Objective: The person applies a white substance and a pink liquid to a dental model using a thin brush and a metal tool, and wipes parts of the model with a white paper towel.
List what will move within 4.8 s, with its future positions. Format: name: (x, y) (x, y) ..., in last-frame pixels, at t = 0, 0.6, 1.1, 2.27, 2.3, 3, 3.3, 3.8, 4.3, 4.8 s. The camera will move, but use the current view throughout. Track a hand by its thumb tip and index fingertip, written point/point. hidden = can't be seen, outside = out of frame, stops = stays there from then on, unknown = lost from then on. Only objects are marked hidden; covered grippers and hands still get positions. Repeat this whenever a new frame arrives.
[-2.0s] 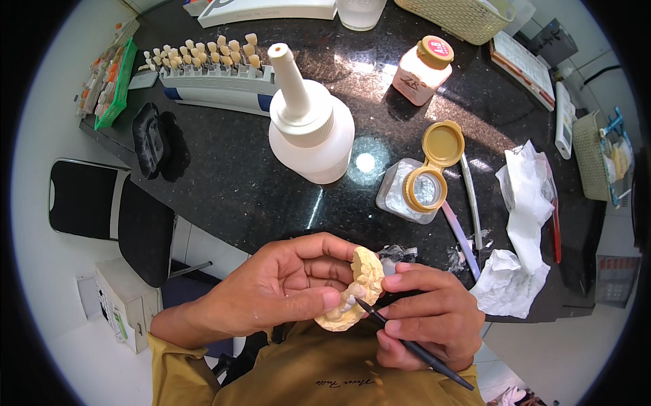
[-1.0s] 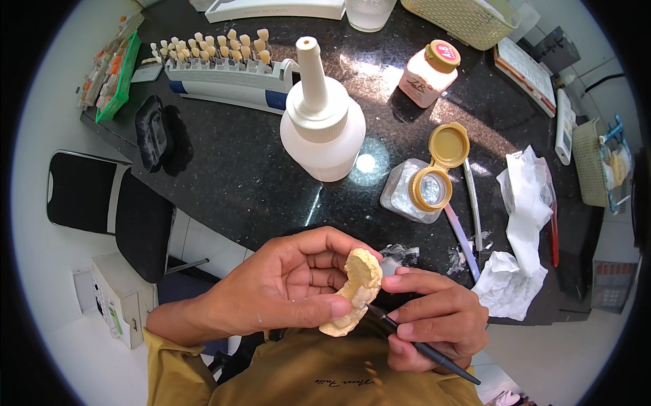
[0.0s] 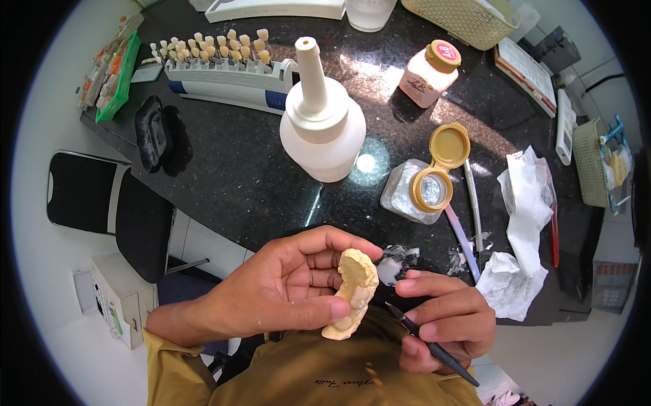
thin dark-handled brush: (430, 344) (417, 346) (418, 346) (418, 347) (418, 347) (418, 350) (417, 346) (466, 329) (457, 326) (456, 327)
left hand: (358, 310)/(370, 252) (357, 326)/(357, 268) unknown
right hand: (385, 340)/(413, 327) (376, 340)/(399, 327) (378, 341)/(399, 328) (376, 344)/(396, 332) (377, 343)/(397, 331) (376, 346)/(394, 334) (379, 344)/(399, 334) (431, 304)/(446, 297) (414, 298)/(429, 293) (412, 299)/(430, 296)

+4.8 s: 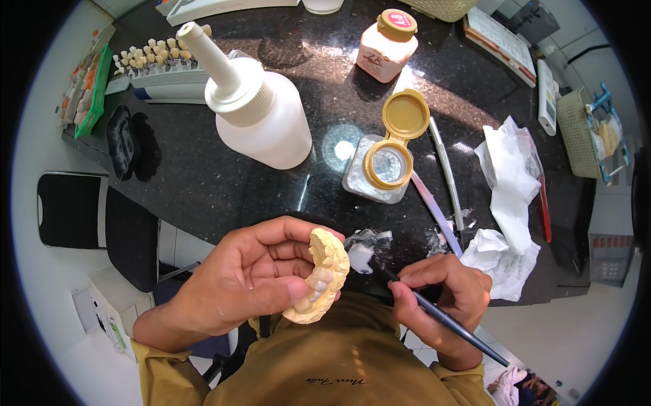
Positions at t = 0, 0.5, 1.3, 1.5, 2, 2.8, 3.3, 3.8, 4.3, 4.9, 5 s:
yellow dental model: (323, 276) (329, 280) (325, 288) (326, 290) (316, 275) (250, 263) (306, 243) (322, 244) (325, 258) stops
thin dark-handled brush: (441, 315) (406, 342) (402, 342) (401, 342) (549, 326) hidden (502, 318) (444, 336) (407, 328) stops
left hand: (314, 289)/(329, 236) (321, 297)/(331, 241) (329, 307)/(326, 246) (328, 307)/(327, 246) (306, 288)/(314, 233) (230, 269)/(255, 223) (294, 247)/(308, 188) (319, 256)/(320, 196) (336, 267)/(316, 211) unknown
right hand: (391, 286)/(410, 282) (366, 334)/(390, 328) unknown

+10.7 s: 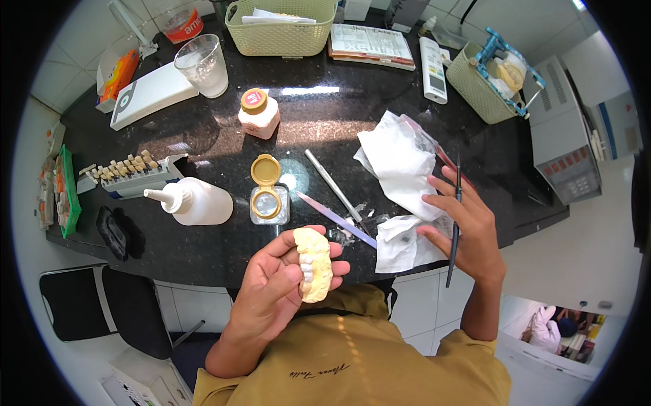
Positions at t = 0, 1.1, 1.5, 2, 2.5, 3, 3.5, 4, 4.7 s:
yellow dental model: (314, 264) (352, 261) (349, 261) (347, 258) (358, 261) (332, 266) (287, 272) (279, 276) (265, 284)
thin dark-handled brush: (456, 220) (432, 273) (427, 278) (422, 278) (505, 232) (513, 250) (389, 278) (374, 285) (368, 294)
white paper towel: (404, 168) (373, 209) (364, 212) (363, 208) (429, 182) (446, 170) stops
left hand: (298, 266)/(317, 228) (349, 276)/(338, 228) (353, 276)/(336, 231) (356, 272)/(336, 230) (345, 263)/(349, 227) (313, 267)/(330, 232) (264, 271)/(286, 239) (257, 276)/(279, 243) (245, 280)/(263, 258)
right hand: (424, 224)/(433, 200) (384, 269)/(391, 254) (368, 280)/(379, 262) (368, 279)/(373, 261) (496, 185)/(490, 180) (539, 258)/(516, 200) (354, 268)/(353, 256) (340, 272)/(345, 259) (332, 279)/(335, 268)

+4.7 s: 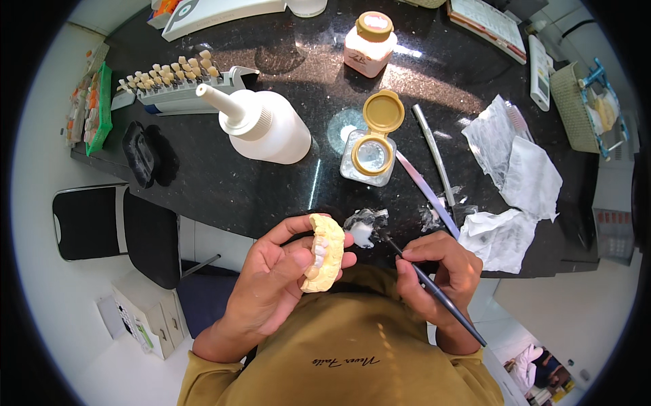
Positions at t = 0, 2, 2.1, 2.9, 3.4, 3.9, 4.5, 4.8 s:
yellow dental model: (324, 253) (337, 256) stops
thin dark-handled brush: (435, 290) (384, 309) stops
left hand: (307, 247)/(325, 217) (322, 257)/(329, 223) (321, 258)/(329, 224) (321, 256)/(330, 224) stops
right hand: (399, 262)/(410, 252) (349, 305)/(365, 293) stops

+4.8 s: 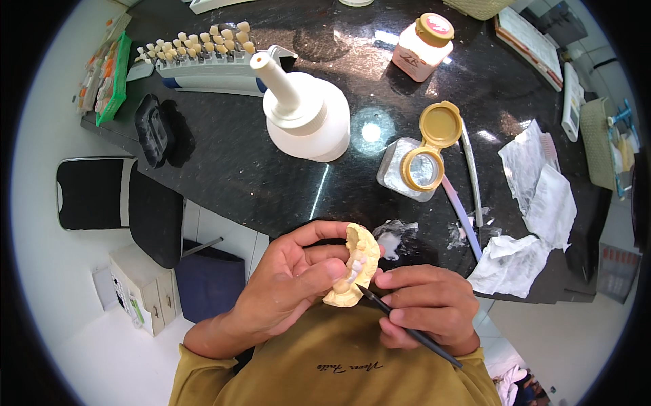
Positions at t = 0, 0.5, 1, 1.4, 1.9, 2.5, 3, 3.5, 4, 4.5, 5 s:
yellow dental model: (358, 265) (346, 270) (341, 267) (343, 269) (346, 269) (348, 268) (348, 268) (345, 268) stops
thin dark-handled brush: (409, 326) (454, 308) (449, 305) (450, 310) (426, 317) (407, 317) (408, 317) (405, 318) (405, 318) (452, 306) (450, 303)
left hand: (343, 265)/(354, 227) (335, 273)/(348, 231) (328, 267)/(340, 226) (329, 271)/(341, 233) stops
right hand: (372, 320)/(392, 309) (416, 277)/(431, 271) (412, 273)/(425, 269) (411, 279)/(427, 275) (389, 306)/(408, 295) (369, 300)/(386, 293) (369, 301)/(385, 290) (368, 300)/(383, 292) (367, 303)/(381, 293) (416, 278)/(428, 272) (418, 278)/(429, 273)

